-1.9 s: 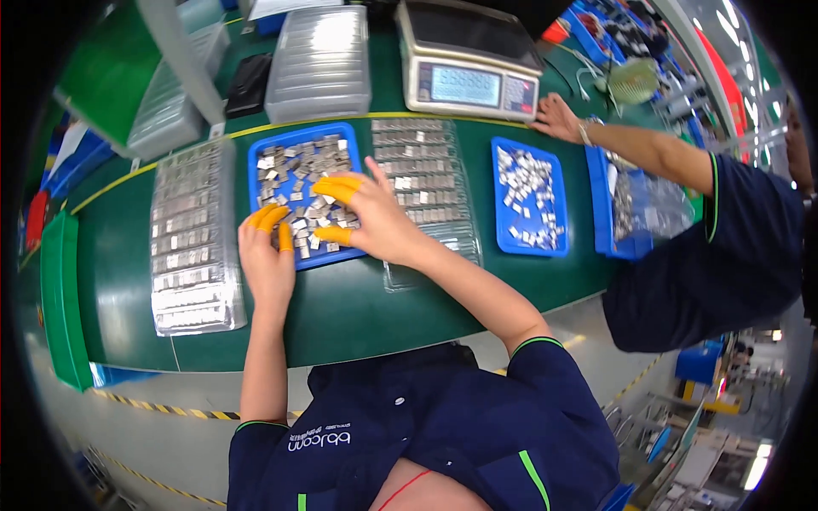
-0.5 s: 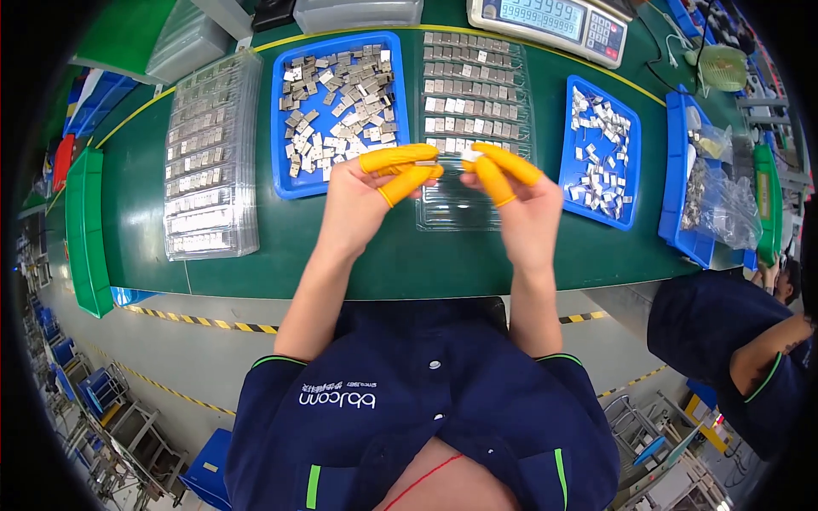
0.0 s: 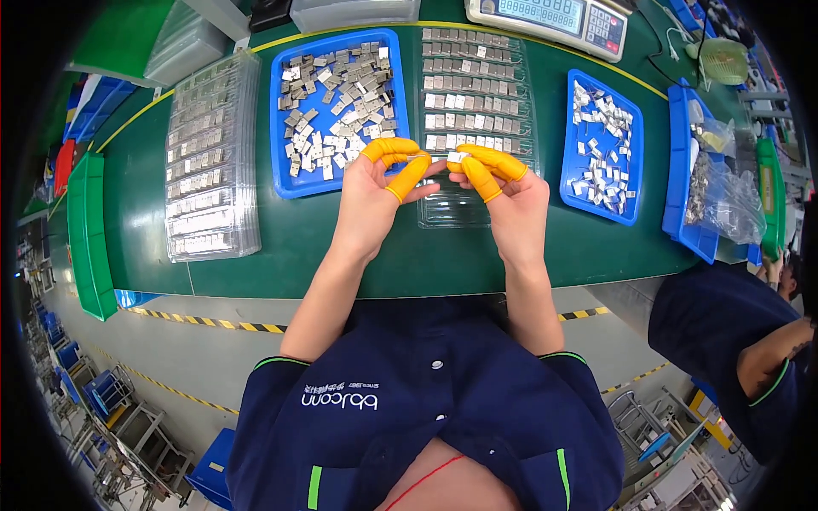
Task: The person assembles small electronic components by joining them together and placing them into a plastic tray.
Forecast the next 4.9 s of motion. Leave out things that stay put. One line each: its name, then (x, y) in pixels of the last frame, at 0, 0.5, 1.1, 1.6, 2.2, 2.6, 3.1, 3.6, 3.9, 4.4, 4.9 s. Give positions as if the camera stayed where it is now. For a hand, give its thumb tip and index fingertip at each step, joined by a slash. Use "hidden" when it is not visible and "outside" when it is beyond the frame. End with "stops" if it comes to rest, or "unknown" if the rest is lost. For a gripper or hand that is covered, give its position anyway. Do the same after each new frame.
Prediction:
small metal connector shell: (426, 157) (425, 165) (418, 169) (422, 182) (437, 206) (450, 165) (442, 163) stops
small white connector insert: (456, 157) (446, 164) (428, 173) (431, 182) (439, 207) hidden hidden hidden hidden hidden hidden
small metal connector shell: hidden hidden hidden hidden hidden hidden hidden hidden (394, 131) (415, 155) (426, 162)
left hand: (422, 163)/(420, 152) (403, 186)/(420, 153) (402, 186)/(406, 164) (408, 189)/(408, 170) (420, 212)/(424, 197) (383, 173)/(380, 152) (364, 158)/(363, 138) (370, 147)/(372, 133) (377, 143)/(382, 124) (395, 159)/(402, 142) (409, 169)/(413, 147)
right hand: (468, 168)/(464, 148) (457, 181)/(457, 158) (444, 184)/(445, 165) (443, 196)/(440, 180) (441, 215)/(440, 200) (462, 174)/(463, 164) (578, 171)/(586, 158) (588, 185)/(595, 179) (610, 171)/(619, 165) (583, 156)/(593, 147) (580, 158)/(591, 159)

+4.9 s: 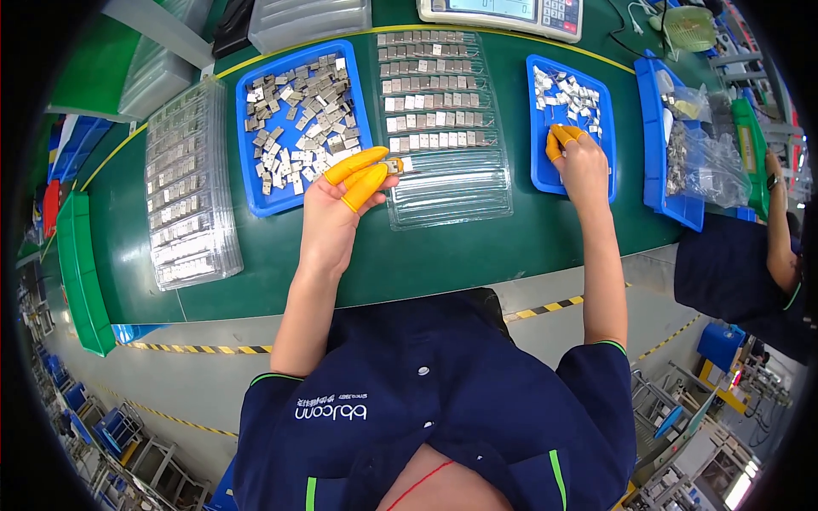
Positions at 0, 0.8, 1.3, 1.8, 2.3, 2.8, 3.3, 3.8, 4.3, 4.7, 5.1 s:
small metal connector shell: (391, 166) (404, 173) (410, 192) (410, 199) (423, 163) stops
small white connector insert: hidden (420, 168) (421, 191) (415, 199) hidden hidden hidden hidden hidden hidden hidden
small metal connector shell: hidden hidden hidden hidden hidden hidden (328, 127) (373, 156) (398, 166) (419, 177) (423, 199)
small white connector insert: hidden hidden hidden hidden hidden hidden hidden (526, 131) (417, 168) (430, 177) (434, 198)
left hand: (374, 175)/(377, 153) (395, 190)/(394, 168) (396, 200)/(395, 181) (400, 207)/(402, 191) (297, 159)/(292, 140) (331, 153)/(328, 136) (323, 136)/(320, 127) (357, 160)/(366, 145) (398, 174)/(396, 150) (406, 187)/(402, 167) (410, 208)/(407, 190)
right hand: (551, 143)/(563, 142) (442, 178)/(437, 158) (440, 194)/(432, 176) (428, 210)/(421, 193) (440, 171)/(440, 160) (555, 156)/(562, 140) (554, 131)/(562, 125) (535, 140)/(537, 129) (438, 177)/(441, 150) (441, 189)/(439, 166) (440, 206)/(433, 189)

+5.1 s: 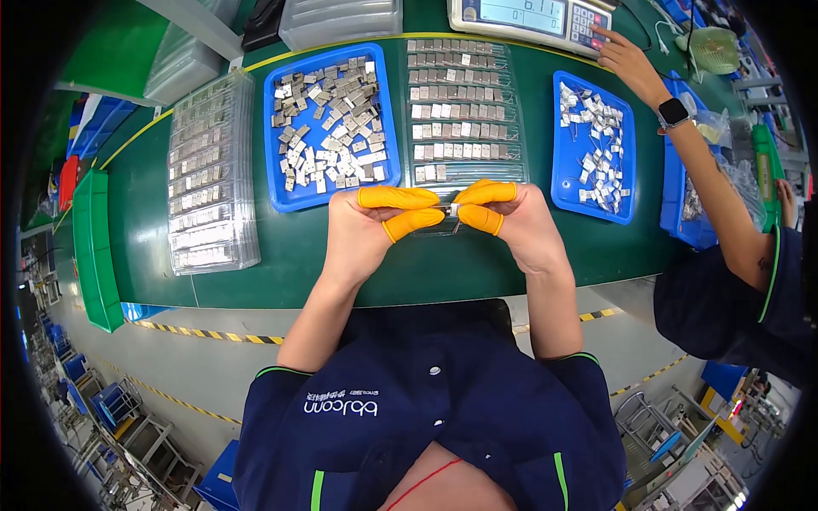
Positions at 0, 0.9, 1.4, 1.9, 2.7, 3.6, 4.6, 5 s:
small metal connector shell: (444, 208) (453, 171) stops
small metal connector shell: hidden hidden hidden hidden (389, 160) (413, 176) (417, 187) (433, 209)
small white connector insert: hidden hidden hidden hidden (595, 126) (438, 168) (426, 183) (439, 210)
left hand: (430, 216)/(429, 198) (348, 166)/(343, 149) (373, 160)/(365, 142) (368, 145)/(364, 132) (384, 177)/(385, 152) (400, 191)/(396, 170) (407, 200)/(406, 184) (418, 216)/(420, 199)
right hand: (460, 217)/(454, 199) (469, 189)/(467, 179) (572, 176)/(580, 164) (577, 173)/(584, 163) (586, 142)/(594, 136) (446, 179)/(450, 158) (436, 198)/(442, 174) (439, 219)/(438, 206)

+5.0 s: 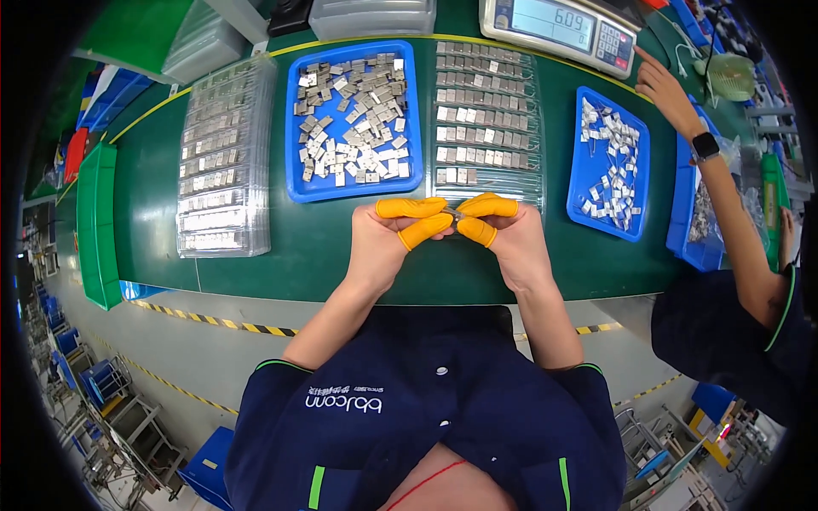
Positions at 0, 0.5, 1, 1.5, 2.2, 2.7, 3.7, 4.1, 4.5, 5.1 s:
small metal connector shell: (451, 213) (483, 185) (481, 178) stops
small metal connector shell: hidden hidden hidden hidden (401, 128) (431, 142) (448, 167) (459, 180) (461, 208) (459, 228)
small white connector insert: hidden hidden hidden hidden hidden (555, 125) (488, 148) (475, 176) (474, 210) (464, 228)
left hand: (437, 219)/(440, 202) (403, 197)/(401, 177) (375, 150)/(364, 131) (360, 131)/(352, 116) (392, 134)/(396, 116) (429, 151)/(431, 133) (440, 180)/(442, 161) (450, 194)/(454, 175) (448, 213)/(454, 201) (444, 234)/(454, 223)
right hand: (458, 224)/(457, 211) (490, 203)/(497, 192) (528, 181)/(534, 171) (584, 148)/(594, 139) (583, 157)/(594, 157) (575, 149)/(583, 138) (515, 158)/(516, 142) (493, 186)/(491, 169) (482, 219)/(477, 204) (471, 235)/(473, 221)

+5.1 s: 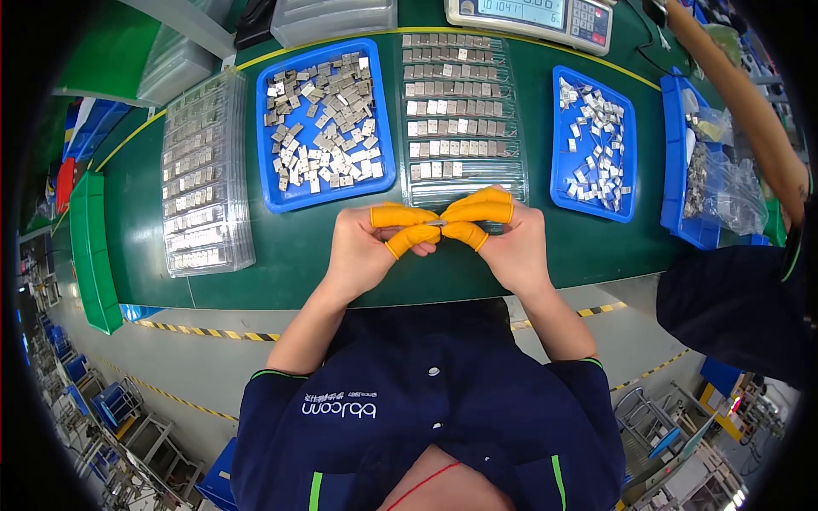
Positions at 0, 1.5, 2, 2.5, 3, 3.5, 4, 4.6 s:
small metal connector shell: (437, 222) (468, 169) stops
small metal connector shell: hidden hidden hidden (355, 134) (408, 160) (428, 207) (484, 170) (481, 169)
small white connector insert: hidden hidden (585, 138) (462, 146) (425, 163) (438, 210) hidden hidden
left hand: (422, 230)/(432, 217) (299, 166)/(294, 152) (328, 148)/(314, 136) (347, 152)/(340, 128) (402, 178)/(396, 155) (421, 214)/(423, 193) (366, 178)/(358, 152) (287, 157)/(282, 139)
right hand: (451, 229)/(450, 214) (566, 151)/(578, 138) (583, 148)/(590, 144) (469, 160)/(471, 138) (433, 180)/(438, 156) (436, 223)/(432, 197) (494, 177)/(498, 167) (581, 138)/(580, 121)

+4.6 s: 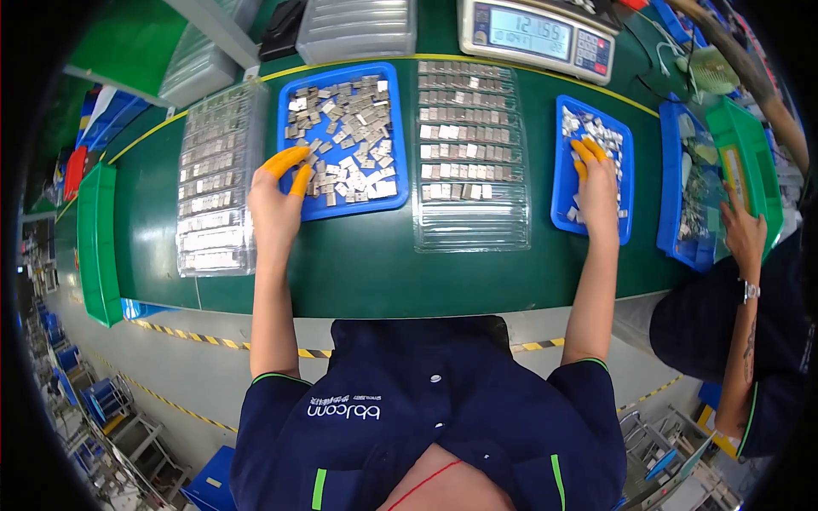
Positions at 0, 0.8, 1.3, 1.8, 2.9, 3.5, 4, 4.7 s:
small metal connector shell: hidden hidden (347, 151) (374, 141) (432, 210) (443, 236) (496, 195) (498, 194)
small white connector insert: hidden (565, 157) (513, 172) (494, 178) (445, 214) (450, 235) hidden hidden
left hand: (304, 171)/(300, 154) (321, 148)/(316, 138) (338, 158)/(330, 142) (359, 153)/(361, 137) (422, 222)/(421, 205) (439, 242)/(441, 224) (323, 180)/(317, 163) (308, 152)/(300, 139)
right hand: (580, 164)/(580, 148) (567, 166)/(573, 160) (520, 183)/(524, 176) (495, 187)/(503, 176) (458, 221)/(462, 207) (451, 250)/(452, 230) (508, 203)/(510, 194) (601, 166)/(606, 161)

